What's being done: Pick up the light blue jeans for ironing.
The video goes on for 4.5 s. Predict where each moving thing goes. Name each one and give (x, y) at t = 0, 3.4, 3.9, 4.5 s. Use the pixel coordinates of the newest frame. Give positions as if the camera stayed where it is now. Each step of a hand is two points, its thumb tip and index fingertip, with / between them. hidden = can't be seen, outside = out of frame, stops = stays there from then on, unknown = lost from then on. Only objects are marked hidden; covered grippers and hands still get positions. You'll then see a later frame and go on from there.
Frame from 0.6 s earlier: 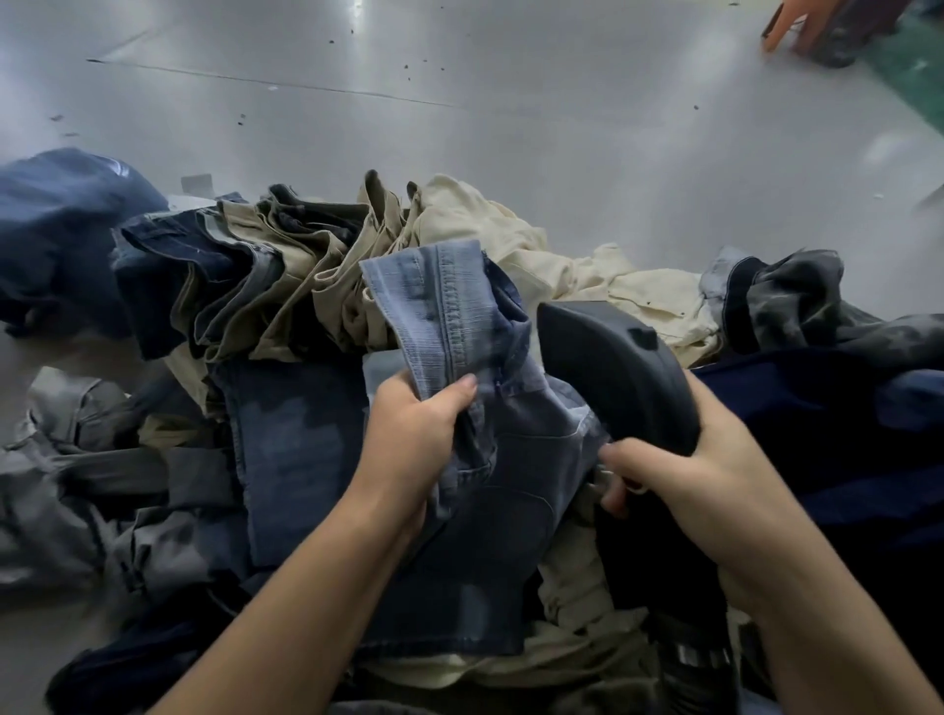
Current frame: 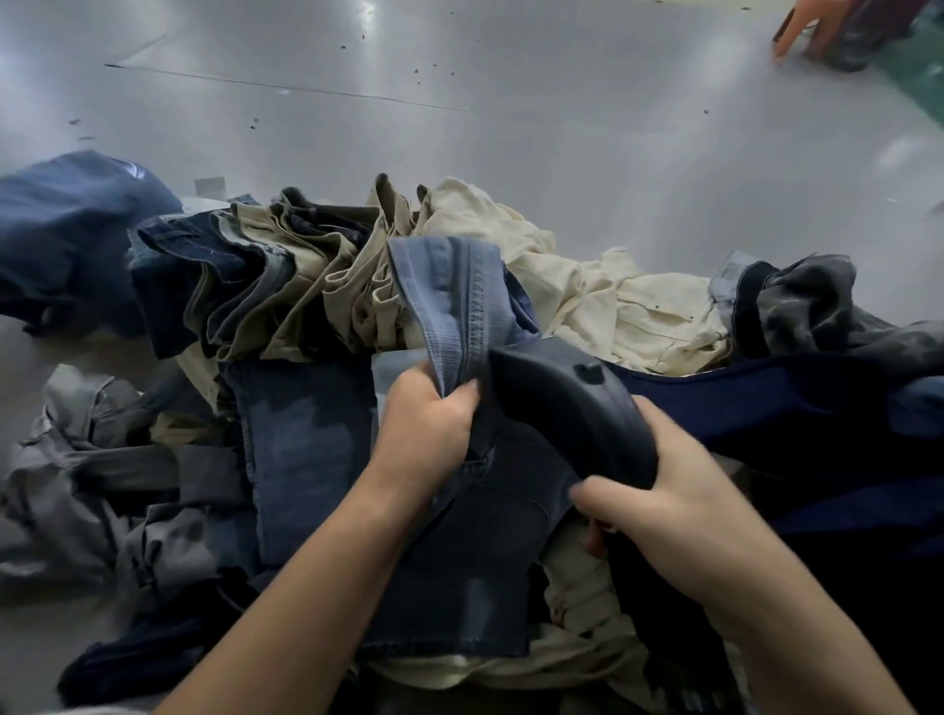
light blue jeans: (475, 420) (445, 460) (509, 451) (533, 421)
black handheld nozzle with hose: (587, 413) (571, 386) (680, 339) (766, 352)
right hand: (568, 486)/(567, 431) (542, 453)/(566, 362) (618, 391)/(636, 362) (687, 417)/(729, 369)

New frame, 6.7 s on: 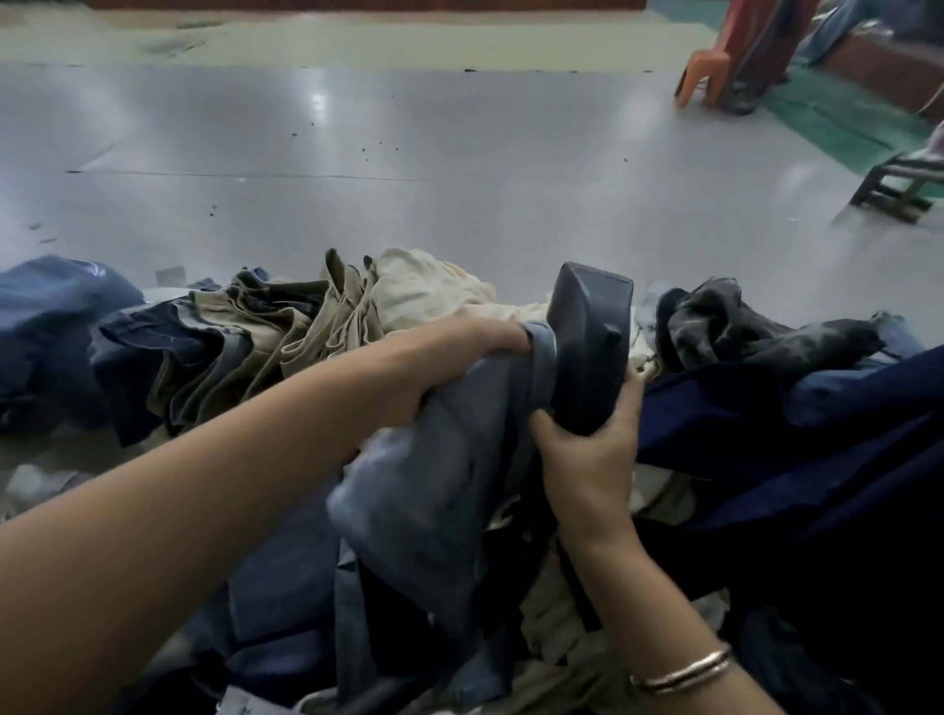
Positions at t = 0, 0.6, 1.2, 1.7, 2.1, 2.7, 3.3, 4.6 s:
light blue jeans: (435, 486) (392, 522) (401, 530) (423, 538) (415, 533) (419, 447) (410, 470) (412, 494)
black handheld nozzle with hose: (590, 354) (575, 292) (495, 453) (530, 411) (511, 443) (586, 389) (519, 405) (537, 360)
left hand: (541, 343)/(543, 348) (414, 427)/(439, 447) (399, 462)/(427, 399) (444, 481)/(478, 412) (437, 457)/(469, 396) (373, 318)/(368, 270) (371, 486)/(381, 480) (456, 408)/(483, 432)
right hand: (529, 405)/(588, 345) (529, 333)/(560, 294) (480, 539)/(470, 467) (501, 478)/(505, 425) (504, 510)/(496, 462) (554, 433)/(568, 406) (495, 455)/(502, 415) (477, 403)/(540, 332)

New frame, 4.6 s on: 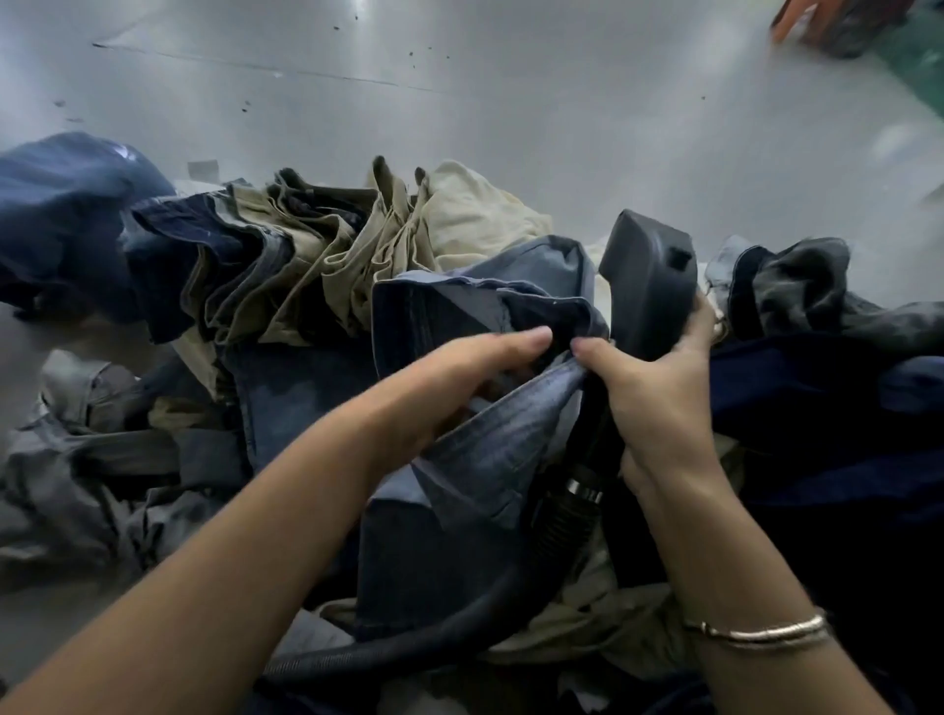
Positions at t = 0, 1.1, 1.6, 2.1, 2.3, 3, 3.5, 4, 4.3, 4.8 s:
light blue jeans: (484, 427) (463, 423) (459, 450) (444, 462) (449, 463) (469, 451) (496, 399) (438, 391) (442, 408) (490, 420)
black handheld nozzle with hose: (649, 295) (574, 432) (623, 379) (551, 452) (555, 445) (599, 387) (565, 354) (607, 342) (647, 330) (714, 304)
left hand: (555, 338)/(571, 370) (466, 434)/(497, 408) (450, 458)/(487, 419) (442, 393)/(490, 416) (441, 388)/(493, 409) (463, 386)/(517, 418) (451, 305)/(579, 333) (500, 372)/(582, 361) (521, 376)/(575, 381) (440, 447)/(467, 483)
right hand: (571, 337)/(653, 263) (571, 519)/(547, 412) (589, 442)/(588, 382) (556, 537)/(521, 448) (556, 530)/(525, 442) (574, 444)/(575, 387) (485, 426)/(590, 298) (555, 405)/(620, 298) (594, 392)/(636, 312) (652, 368)/(696, 295)

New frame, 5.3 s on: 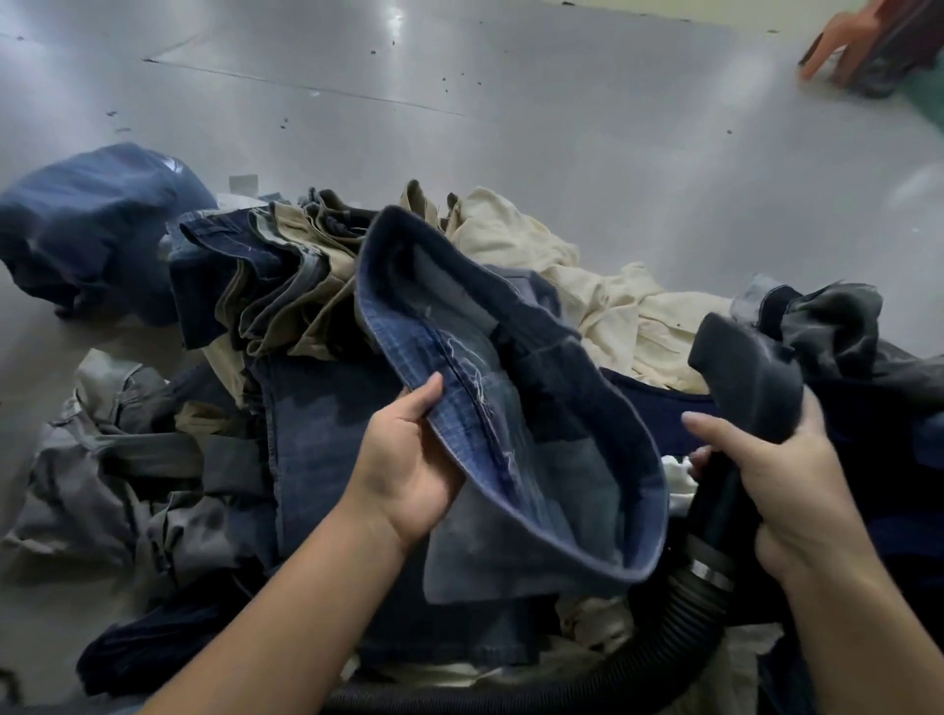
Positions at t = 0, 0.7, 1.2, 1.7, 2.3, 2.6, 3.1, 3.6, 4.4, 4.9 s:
light blue jeans: (509, 427) (522, 405) (497, 390) (498, 363) (489, 405) (497, 385) (504, 412) (475, 396) (516, 440) (465, 452)
black handheld nozzle with hose: (752, 383) (716, 309) (676, 380) (593, 458) (638, 413) (587, 473) (613, 423) (599, 453) (611, 408) (613, 428)
left hand: (449, 379)/(485, 365) (446, 349)/(516, 355) (409, 316)/(467, 300) (450, 330)/(525, 336) (443, 348)/(508, 348) (452, 347)/(521, 349) (492, 377)/(572, 390) (434, 342)/(503, 344) (499, 387)/(578, 405) (449, 357)/(485, 383)
right hand: (680, 414)/(743, 357) (665, 354)/(707, 303) (651, 471)/(660, 351) (582, 540)/(588, 420) (621, 502)/(612, 405) (585, 564)/(561, 446) (600, 502)/(585, 415) (598, 547)/(573, 444) (604, 478)/(588, 397) (608, 514)/(598, 424)

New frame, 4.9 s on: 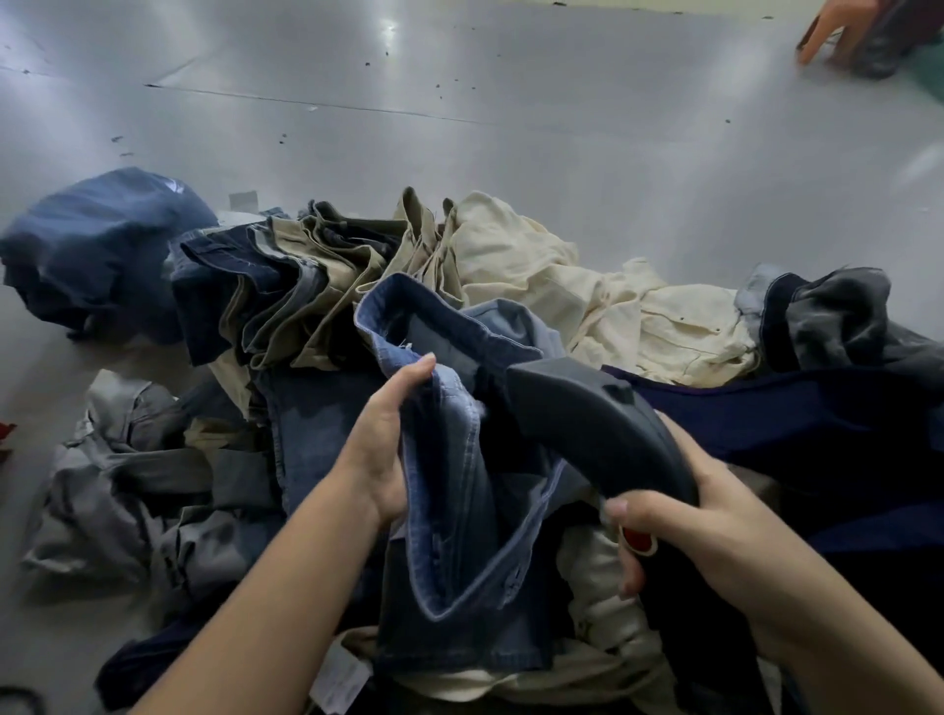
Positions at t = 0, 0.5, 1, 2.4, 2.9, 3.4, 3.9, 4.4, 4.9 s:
light blue jeans: (465, 457) (475, 412) (505, 467) (478, 412) (527, 481) (492, 475) (518, 484) (538, 507) (498, 484)
black handheld nozzle with hose: (608, 427) (577, 483) (586, 430) (565, 486) (612, 399) (604, 451) (621, 455) (665, 399) (618, 455)
left hand: (445, 362)/(482, 387) (446, 356)/(482, 342) (474, 387)/(539, 405) (439, 358)/(508, 367) (500, 410)/(557, 433) (467, 374)/(514, 386) (509, 392)/(529, 381) (537, 404)/(560, 421) (455, 356)/(519, 378)
right hand: (607, 515)/(592, 425) (573, 572)/(545, 452) (579, 512)/(560, 411) (564, 570)/(537, 453) (591, 466)/(585, 391) (601, 551)/(590, 432) (613, 548)/(602, 436) (642, 476)/(632, 396) (628, 577)/(604, 428)

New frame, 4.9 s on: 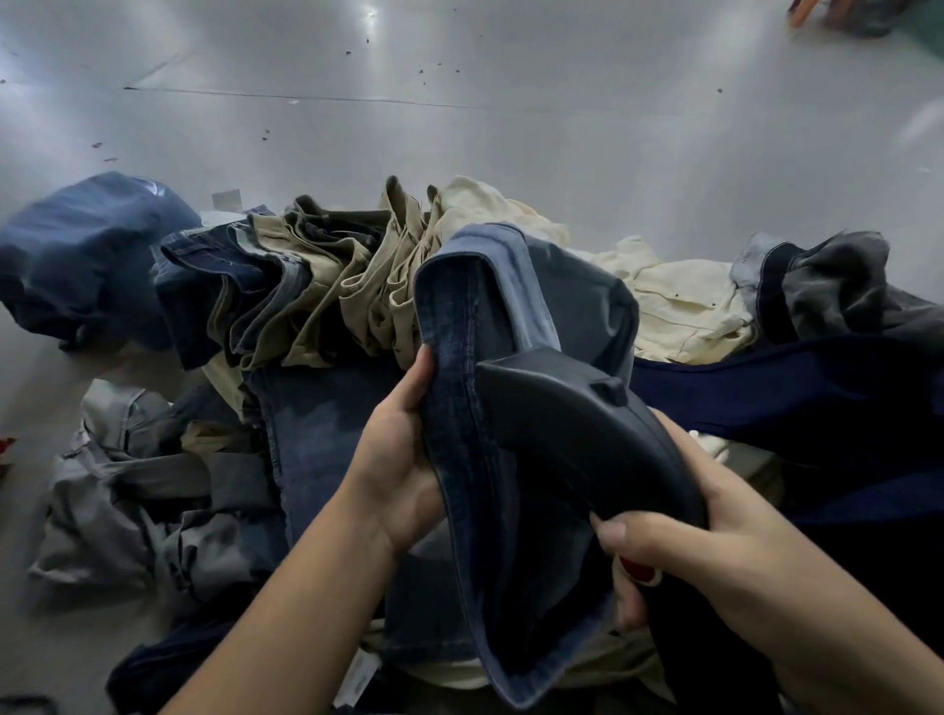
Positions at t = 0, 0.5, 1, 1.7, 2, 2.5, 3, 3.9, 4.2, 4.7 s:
light blue jeans: (487, 472) (479, 455) (522, 446) (506, 478) (488, 493) (517, 491) (474, 505) (471, 521) (483, 529) (478, 522)
black handheld nozzle with hose: (597, 435) (711, 358) (701, 267) (708, 318) (585, 428) (621, 390) (619, 394) (561, 485) (552, 464) (580, 419)
left hand: (437, 343)/(504, 363) (426, 351)/(480, 369) (528, 415)/(540, 398) (445, 361)/(513, 378) (436, 356)/(509, 362) (484, 386)/(543, 399) (458, 373)/(471, 394) (431, 356)/(480, 366) (452, 368)/(494, 376) (441, 366)/(472, 367)
right hand: (612, 560)/(582, 408) (665, 506)/(666, 382) (650, 372)/(659, 311) (689, 406)/(685, 340) (608, 534)/(582, 415) (630, 492)/(598, 390) (613, 478)/(597, 380) (563, 584)/(547, 443) (549, 560)/(531, 424) (570, 523)/(545, 410)

